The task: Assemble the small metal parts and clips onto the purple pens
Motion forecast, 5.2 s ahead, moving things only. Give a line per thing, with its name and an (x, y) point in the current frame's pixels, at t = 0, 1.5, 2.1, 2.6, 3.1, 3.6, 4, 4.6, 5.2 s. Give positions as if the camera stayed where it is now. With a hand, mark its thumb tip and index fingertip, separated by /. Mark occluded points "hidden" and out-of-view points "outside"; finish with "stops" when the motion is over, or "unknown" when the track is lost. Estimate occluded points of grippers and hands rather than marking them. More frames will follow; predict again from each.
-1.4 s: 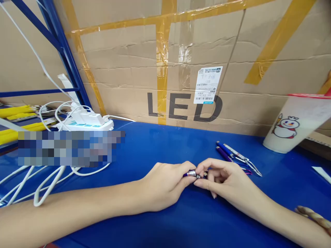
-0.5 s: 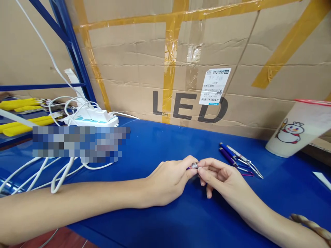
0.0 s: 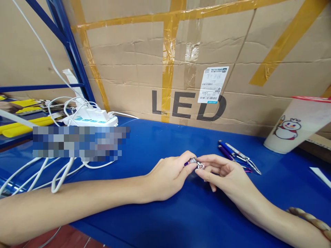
purple pen with silver end: (192, 162) (197, 170) (196, 177) (198, 176) (199, 179) (196, 168) (197, 170) (198, 177) (198, 177)
left hand: (196, 163)/(195, 168) (199, 172)/(206, 171) (198, 179)/(200, 179) (198, 178)/(198, 177) (198, 180)/(198, 182) (196, 169)/(199, 172) (197, 171)/(199, 175) (200, 179)/(197, 183) (199, 178)/(200, 180)
right hand: (194, 174)/(192, 161) (200, 179)/(205, 177) (201, 185)/(205, 181) (199, 181)/(204, 180) (198, 183)/(207, 185) (199, 179)/(202, 170) (203, 174)/(201, 169) (207, 177)/(206, 178) (205, 177)/(204, 176)

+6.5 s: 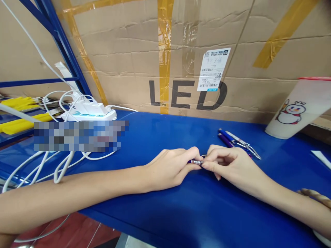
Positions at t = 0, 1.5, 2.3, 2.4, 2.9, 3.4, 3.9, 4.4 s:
right hand: (198, 165)/(207, 172) (198, 164)/(205, 165) (197, 165)/(204, 163) (197, 165)/(204, 163) (196, 163)/(205, 164) (198, 164)/(204, 164) (198, 167)/(205, 166) (195, 168)/(210, 172)

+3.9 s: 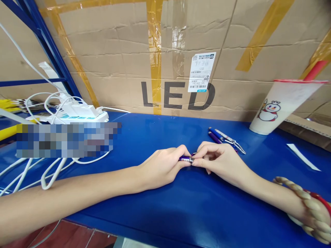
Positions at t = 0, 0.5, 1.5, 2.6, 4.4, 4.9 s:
purple pen with silver end: (186, 159) (186, 160) (186, 152) (186, 159) hidden (187, 148)
left hand: (189, 162)/(189, 162) (188, 163)/(187, 163) (187, 154)/(186, 158) (187, 160)/(186, 162) unknown
right hand: (188, 165)/(196, 163) (186, 165)/(200, 169) (193, 155)/(191, 151) (191, 159)/(198, 165) unknown

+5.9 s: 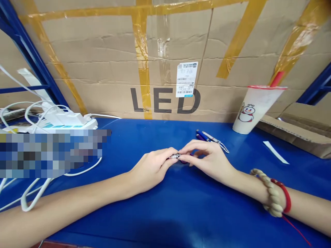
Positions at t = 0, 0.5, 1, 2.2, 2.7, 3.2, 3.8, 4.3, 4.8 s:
purple pen with silver end: (174, 156) (176, 162) (174, 156) (173, 157) (173, 159) (173, 164) (174, 163) (173, 161) (173, 160)
left hand: (177, 157)/(179, 162) (176, 162)/(178, 165) (175, 156)/(178, 159) (175, 157)/(178, 157) (175, 160)/(176, 162) (175, 166)/(175, 165) (177, 165)/(178, 163) (176, 162)/(176, 163) (176, 162)/(178, 161)
right hand: (180, 157)/(178, 153) (176, 169)/(182, 168) (179, 160)/(179, 153) (177, 162)/(180, 157) (180, 159)/(180, 157) (177, 166)/(180, 166) (176, 165)/(181, 165) (177, 167)/(180, 163) (177, 163)/(182, 165)

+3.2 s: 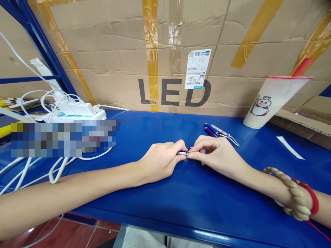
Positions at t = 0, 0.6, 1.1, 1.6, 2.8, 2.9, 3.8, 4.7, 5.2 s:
left hand: (184, 155)/(184, 155) (186, 154)/(187, 153) (186, 152)/(185, 152) (185, 151)/(187, 151) (186, 154)/(184, 156) (186, 153)/(185, 155) (183, 152)/(184, 154) (187, 156)/(186, 156) (185, 148)/(186, 148)
right hand: (187, 155)/(189, 156) (186, 154)/(190, 155) (187, 156)/(189, 153) (186, 152)/(191, 155) (189, 152)/(192, 155) (187, 151)/(191, 155) (187, 153)/(192, 157) (187, 157)/(192, 159) (188, 150)/(189, 145)

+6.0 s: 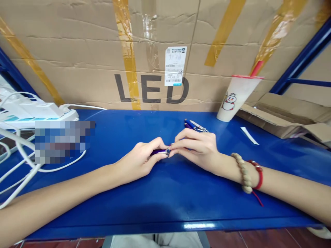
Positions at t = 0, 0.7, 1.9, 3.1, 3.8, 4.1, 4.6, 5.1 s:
purple pen with silver end: (162, 152) (162, 152) (161, 143) (163, 151) (161, 148) (160, 145) (162, 143) (161, 145)
left hand: (167, 153)/(165, 155) (166, 154)/(166, 155) (163, 145)/(166, 143) (163, 151)/(160, 155) (166, 150)/(168, 146) (164, 146)/(166, 144) (163, 143)/(166, 143) (164, 147)/(165, 148)
right hand: (173, 150)/(171, 148) (167, 152)/(171, 152) (167, 144)/(170, 145) (169, 150)/(170, 152) (166, 148)/(173, 152) (167, 146)/(171, 145) (169, 145)/(167, 141) (170, 145)/(167, 144)

